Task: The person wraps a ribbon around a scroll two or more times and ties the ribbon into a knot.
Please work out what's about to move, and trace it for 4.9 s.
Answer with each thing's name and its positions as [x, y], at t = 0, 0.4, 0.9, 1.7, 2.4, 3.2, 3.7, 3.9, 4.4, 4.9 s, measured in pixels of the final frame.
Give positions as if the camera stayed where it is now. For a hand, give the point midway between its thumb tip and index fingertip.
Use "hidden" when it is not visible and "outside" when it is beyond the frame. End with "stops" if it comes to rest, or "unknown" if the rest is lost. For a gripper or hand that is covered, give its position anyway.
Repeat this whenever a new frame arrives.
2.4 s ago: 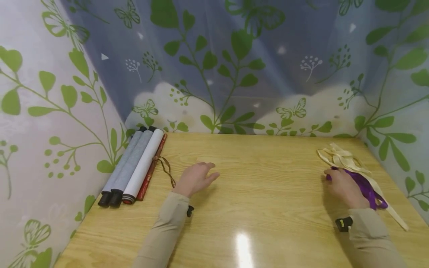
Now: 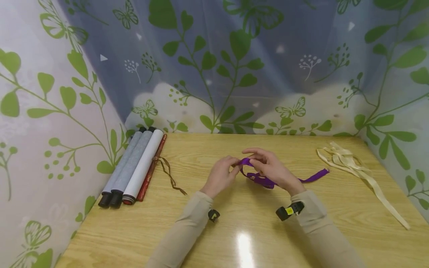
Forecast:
purple ribbon: [263, 179] [252, 159] [253, 150] [257, 155] [259, 168] [261, 176] stops
left hand: [241, 163] [227, 152] [214, 145] [216, 154] [205, 164] [193, 168] [191, 163] [190, 163] [196, 166] [189, 172]
right hand: [245, 155] [255, 155] [272, 153] [289, 157] [318, 157] [322, 172] [318, 167] [317, 160] [296, 172] [289, 177]

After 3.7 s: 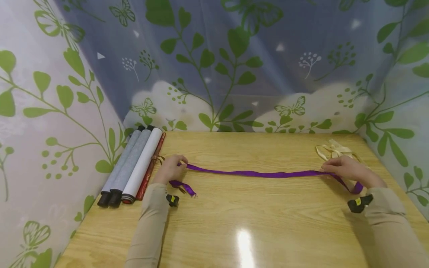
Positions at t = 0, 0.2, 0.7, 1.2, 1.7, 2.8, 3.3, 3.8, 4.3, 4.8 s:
white scroll with red edge: [143, 165] [143, 165] [143, 165] [143, 165] [143, 165] [146, 160] [146, 160] [146, 161] [145, 156] [133, 141]
left hand: [190, 162] [189, 162] [195, 165] [188, 171] [185, 170] [153, 161] [150, 164] [151, 164] [153, 159] [142, 145]
right hand: [317, 165] [316, 158] [295, 171] [288, 175] [286, 179] [258, 177] stops

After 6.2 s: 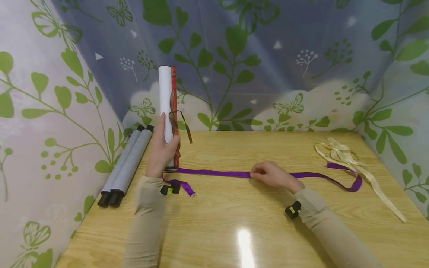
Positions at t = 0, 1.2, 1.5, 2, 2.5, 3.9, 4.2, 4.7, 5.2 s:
purple ribbon: [247, 175] [245, 175] [230, 175] [230, 175] [230, 175] [230, 175] [230, 175] [240, 176] [240, 176]
white scroll with red edge: [168, 119] [232, 147] [242, 160] [249, 169] [251, 175] stops
left hand: [173, 124] [232, 149] [242, 159] [253, 167] [255, 173] [254, 173] [249, 169] [224, 166] [216, 173]
right hand: [249, 174] [247, 161] [250, 153] [250, 156] [253, 162] [254, 162] [259, 165] [265, 171] [267, 172]

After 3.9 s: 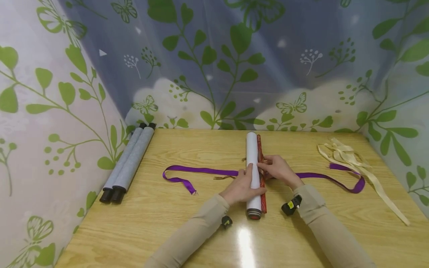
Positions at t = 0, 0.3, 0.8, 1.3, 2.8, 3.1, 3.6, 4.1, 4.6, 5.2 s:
purple ribbon: [235, 173] [235, 173] [242, 174] [242, 174] [242, 167] [241, 167] [241, 166] [242, 166] [254, 148] [251, 146]
left hand: [256, 173] [251, 168] [226, 164] [218, 171] [217, 163] [212, 161] [212, 147] [230, 137] [243, 137] [246, 134]
right hand: [256, 161] [260, 164] [267, 170] [269, 172] [270, 162] [279, 162] [288, 149] [275, 136] [254, 137] [249, 140]

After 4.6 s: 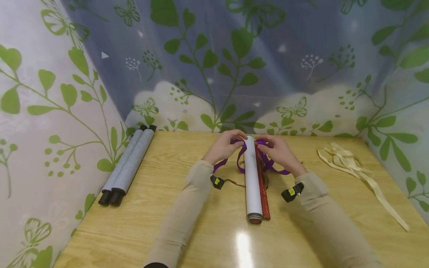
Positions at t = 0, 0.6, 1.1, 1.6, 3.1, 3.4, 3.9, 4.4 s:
left hand: [244, 140] [247, 138] [240, 140] [237, 140] [246, 146] [249, 149] [248, 147] [245, 146]

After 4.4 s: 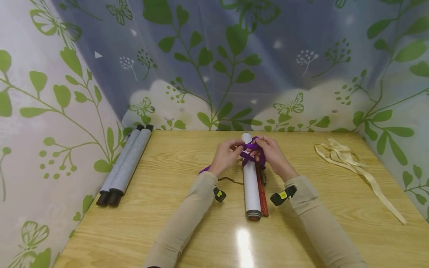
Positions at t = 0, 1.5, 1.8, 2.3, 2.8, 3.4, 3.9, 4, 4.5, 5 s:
left hand: [243, 144] [249, 154] [250, 155] [251, 159] [251, 156] [252, 147] [250, 148] [250, 149] [246, 149] [242, 145]

